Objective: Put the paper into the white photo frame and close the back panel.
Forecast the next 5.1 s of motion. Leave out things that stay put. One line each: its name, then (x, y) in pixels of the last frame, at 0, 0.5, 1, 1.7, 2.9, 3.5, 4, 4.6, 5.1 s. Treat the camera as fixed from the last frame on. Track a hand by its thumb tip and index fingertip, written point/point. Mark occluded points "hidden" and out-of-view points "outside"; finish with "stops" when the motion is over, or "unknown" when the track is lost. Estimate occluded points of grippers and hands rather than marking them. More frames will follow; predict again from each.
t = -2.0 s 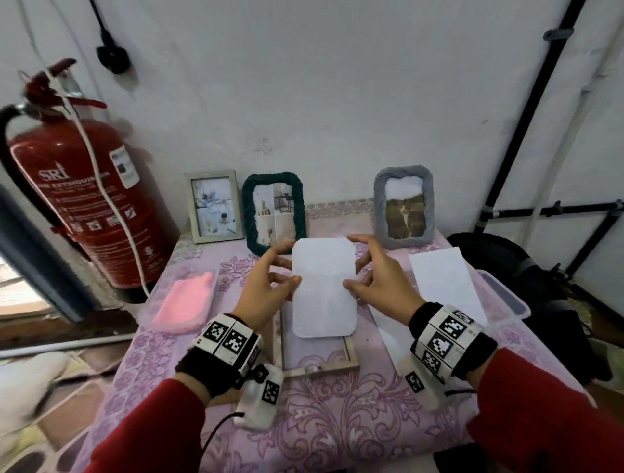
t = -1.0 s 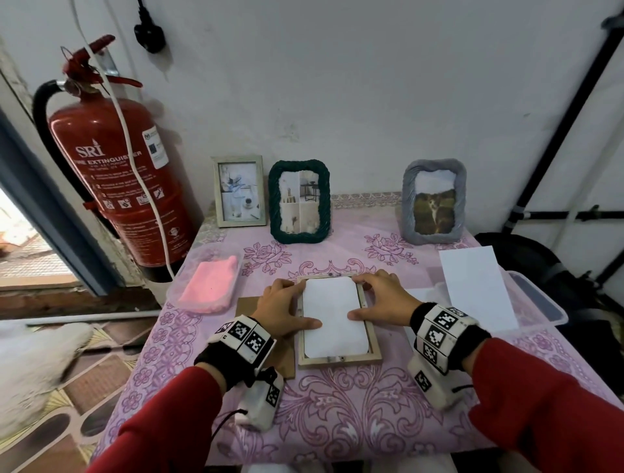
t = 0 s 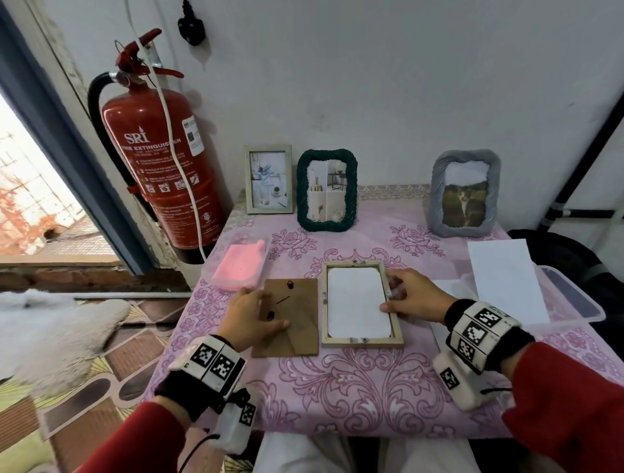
brown back panel with stand: (288, 317) (289, 317) (293, 294) (350, 297) (359, 302) stops
left hand: (289, 319)/(269, 291) (293, 308)/(265, 293) (283, 267)/(278, 258) (330, 283)/(319, 271) (342, 300)/(327, 286) (338, 308)/(328, 284) (331, 308)/(322, 295) (330, 308)/(331, 298) (332, 308)/(333, 301)
right hand: (380, 308)/(378, 287) (380, 309)/(379, 281) (380, 310)/(380, 281) (382, 310)/(384, 271) (371, 301)/(381, 276) (373, 304)/(383, 276) (382, 302)/(381, 277) (384, 299)/(372, 276) (384, 302)/(370, 283)

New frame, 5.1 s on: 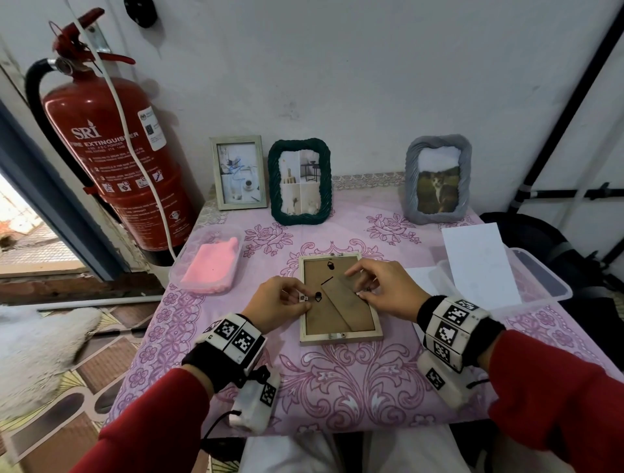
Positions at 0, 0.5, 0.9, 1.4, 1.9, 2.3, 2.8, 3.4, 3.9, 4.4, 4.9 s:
whitish wooden photo frame: (338, 297) (338, 297) (338, 297) (338, 297) (338, 297) (338, 297) (338, 297) (338, 297) (339, 298) (348, 278) (343, 241)
brown back panel with stand: (338, 295) (338, 295) (338, 295) (338, 295) (338, 295) (338, 295) (338, 295) (338, 295) (338, 296) (349, 277) (353, 247)
left hand: (310, 303)/(312, 296) (319, 301)/(315, 294) (332, 342)/(333, 331) (333, 332)/(333, 327) (339, 326)/(336, 319) (333, 340)/(340, 320) (333, 340)/(341, 318) (315, 301)/(296, 284) (309, 301)/(301, 293) (324, 277)/(314, 251) (341, 262)/(331, 223)
right hand: (364, 293)/(349, 275) (362, 265)/(354, 261) (344, 262)/(342, 253) (344, 260)/(343, 259) (346, 261)/(343, 260) (346, 264)/(339, 261) (349, 266)/(338, 263) (346, 296)/(338, 285) (348, 300)/(339, 285) (351, 269)/(337, 249) (344, 219)/(343, 194)

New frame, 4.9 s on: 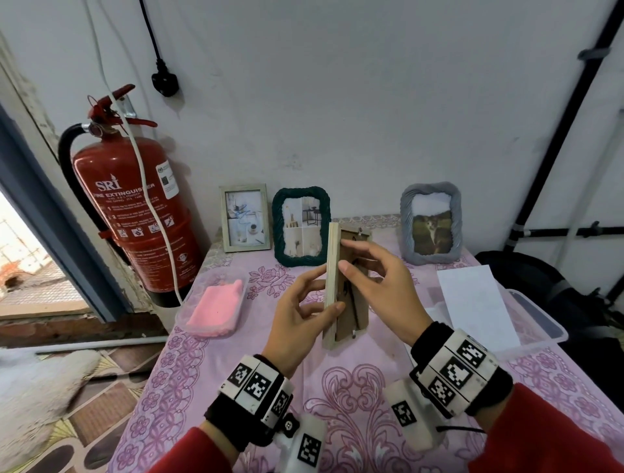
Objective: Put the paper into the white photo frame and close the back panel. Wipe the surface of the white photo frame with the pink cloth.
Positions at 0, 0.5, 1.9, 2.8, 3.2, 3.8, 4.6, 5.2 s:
photo paper with white back: hidden hidden (326, 321) (325, 335) stops
whitish wooden photo frame: (342, 285) (351, 273) (326, 322) (326, 336) stops
pink cloth: (215, 307) (215, 307) (215, 307) (215, 307) (215, 307) (225, 291) (328, 327) (312, 327)
left hand: (341, 305)/(330, 268) (358, 310)/(351, 269) (305, 314)/(293, 288) (282, 309)/(277, 292) (227, 308)/(231, 294) (223, 293)/(228, 280) (318, 320)/(327, 309) (308, 374)/(298, 302)
right hand: (343, 265)/(342, 241) (355, 249)/(368, 237) (344, 320)/(348, 289) (346, 333)/(348, 304) (346, 333)/(348, 303) (346, 332)/(349, 302) (351, 328)/(348, 302) (309, 349)/(310, 315)

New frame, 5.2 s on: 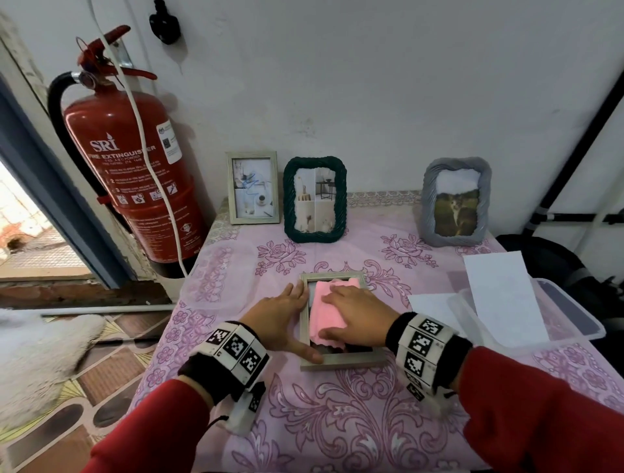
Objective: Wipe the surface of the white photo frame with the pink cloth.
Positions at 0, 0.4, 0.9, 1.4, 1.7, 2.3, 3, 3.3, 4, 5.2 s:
pink cloth: (328, 312) (322, 318) (336, 300) (320, 319) (343, 319) (331, 318) (336, 291) (326, 302) (342, 304) (344, 292)
right hand: (321, 332)/(321, 296) (325, 332)/(326, 327) (340, 307)/(341, 312) (321, 335)/(320, 337) (348, 330)/(342, 326) (333, 332)/(328, 333) (346, 298)/(338, 289) (331, 315)/(329, 308) (345, 303)/(345, 295) (367, 307)/(362, 302)

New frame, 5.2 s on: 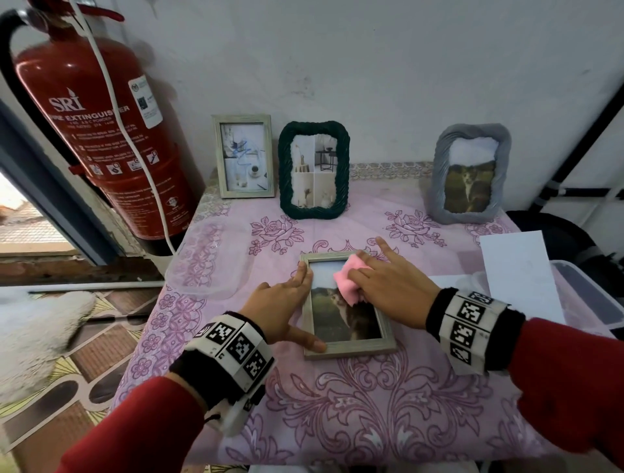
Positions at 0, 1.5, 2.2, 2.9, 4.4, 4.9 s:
pink cloth: (350, 278) (340, 270) (347, 307) (335, 311) (352, 306) (357, 295)
left hand: (326, 347)/(316, 263) (327, 344)/(319, 264) (326, 344)/(318, 264) (326, 345)/(318, 264) (339, 285)/(325, 264) (351, 285)/(328, 257)
right hand: (371, 291)/(366, 285) (341, 270)/(342, 259) (358, 324)/(340, 303) (339, 321)/(319, 305) (374, 279)/(367, 285) (369, 286)/(375, 256)

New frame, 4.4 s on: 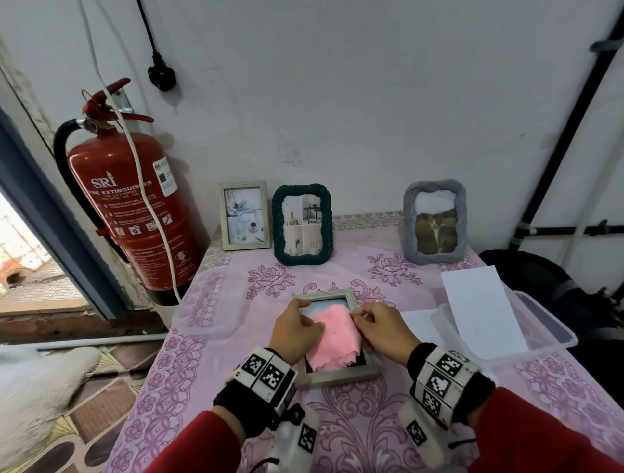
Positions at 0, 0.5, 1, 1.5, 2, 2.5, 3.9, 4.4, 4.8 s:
photo paper with white back: (322, 305) (322, 305) (322, 305) (322, 305) (322, 305) (322, 305) (342, 273) (373, 212) (383, 170)
whitish wooden photo frame: (334, 338) (334, 338) (334, 338) (334, 338) (334, 338) (335, 336) (341, 277) (367, 230) (377, 193)
pink cloth: (333, 337) (336, 326) (287, 299) (217, 288) (225, 304) (230, 309) (211, 313) stops
left hand: (323, 320)/(311, 303) (333, 320)/(314, 297) (281, 294)/(266, 264) (218, 282)/(220, 266) (228, 297)/(226, 277) (242, 300)/(238, 290) (318, 270)/(313, 246) (345, 225)/(342, 204) (356, 192)/(351, 167)
right hand: (354, 314)/(349, 321) (349, 320)/(354, 294) (358, 322)/(363, 303) (350, 329)/(358, 305) (345, 329)/(357, 305) (340, 331)/(355, 305) (364, 272)/(377, 243) (393, 200)/(395, 171) (397, 160)/(388, 153)

